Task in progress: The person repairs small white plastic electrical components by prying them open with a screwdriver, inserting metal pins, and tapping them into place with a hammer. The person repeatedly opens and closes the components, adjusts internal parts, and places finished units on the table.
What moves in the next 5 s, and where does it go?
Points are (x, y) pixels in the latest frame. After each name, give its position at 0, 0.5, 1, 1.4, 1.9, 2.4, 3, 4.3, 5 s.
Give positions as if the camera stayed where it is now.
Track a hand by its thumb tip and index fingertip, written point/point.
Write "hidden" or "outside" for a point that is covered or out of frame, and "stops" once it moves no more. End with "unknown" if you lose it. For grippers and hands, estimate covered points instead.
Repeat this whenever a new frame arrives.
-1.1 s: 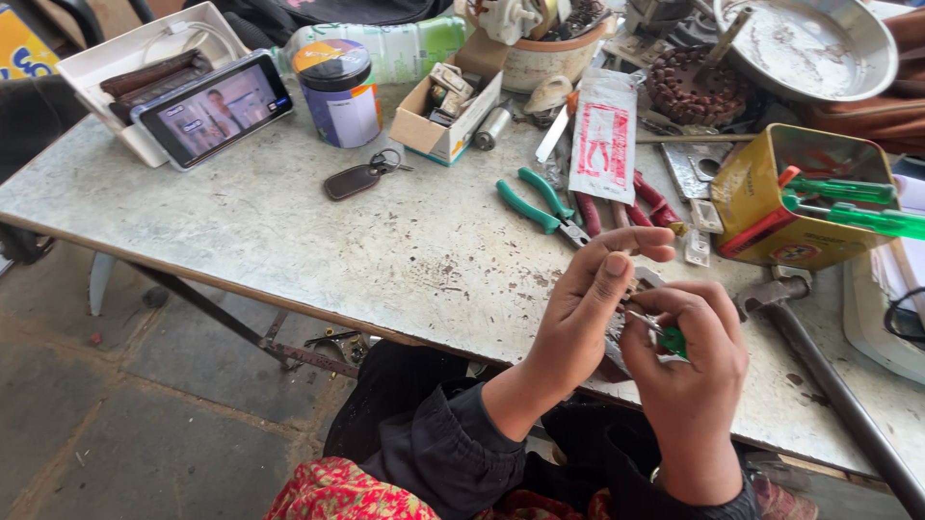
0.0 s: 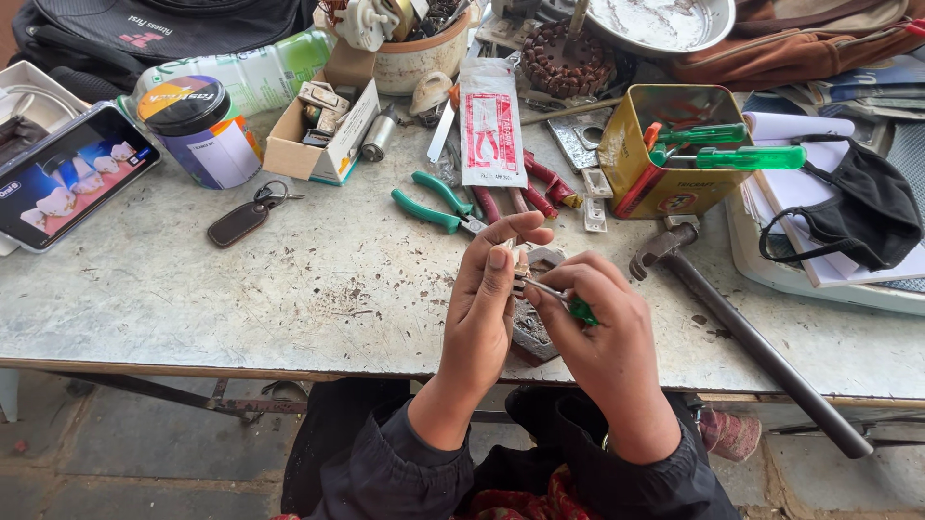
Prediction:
small white plastic electrical switch: (519, 270) (519, 270) (522, 268) (523, 268) (519, 265) (497, 263) (475, 264) (492, 272) (480, 267)
green-handled screwdriver: (575, 306) (575, 306) (587, 298) (588, 298) (584, 297) (596, 301) (584, 315) (566, 346) (567, 351)
left hand: (492, 252)/(530, 221) (496, 252)/(530, 222) (513, 258)/(536, 219) (510, 258)/(534, 219) (504, 253)/(532, 219) (466, 237)/(508, 208) (440, 237)/(485, 210) (478, 256)/(510, 220) (487, 261)/(523, 242)
right hand: (530, 297)/(544, 281) (531, 300)/(543, 280) (545, 293)/(554, 274) (542, 290)/(551, 276) (543, 291)/(551, 271) (561, 299)/(569, 275) (576, 339)/(569, 272) (558, 375)/(529, 303) (551, 374)/(519, 304)

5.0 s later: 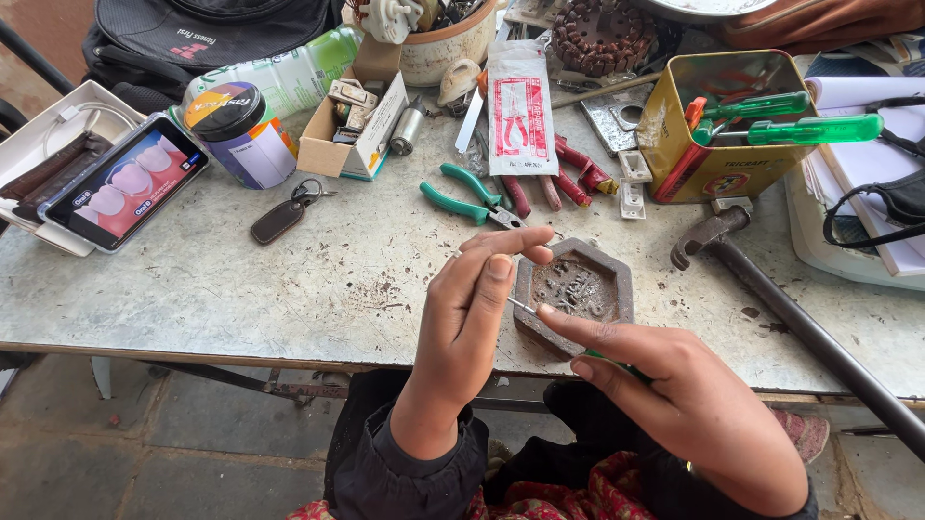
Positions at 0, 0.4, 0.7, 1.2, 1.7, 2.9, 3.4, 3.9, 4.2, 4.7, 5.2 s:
small white plastic electrical switch: (493, 263) (487, 261) (480, 261) (422, 272) (434, 278) hidden hidden (461, 259) (425, 279) (433, 284) (425, 257)
green-handled screwdriver: (590, 348) (562, 326) (559, 324) (561, 346) (544, 369) (540, 338) (536, 324) (556, 335) (570, 355) (562, 366) (564, 339)
left hand: (498, 258)/(538, 236) (470, 243)/(505, 216) (462, 236)/(499, 211) (374, 254)/(423, 204) (386, 260)/(439, 207) (469, 251)/(503, 229) (463, 241)/(493, 207) (443, 259)/(469, 208) (384, 252)/(439, 212) (388, 254)/(451, 217) (401, 261)/(390, 198)
right hand: (573, 372)/(537, 299) (557, 360)/(525, 296) (553, 345)/(520, 285) (550, 373)/(528, 298) (546, 395)/(510, 321) (533, 362)/(504, 299) (540, 342)/(521, 299) (559, 363)/(546, 309) (581, 389)/(568, 327) (576, 397)/(554, 340) (577, 366)/(559, 315)

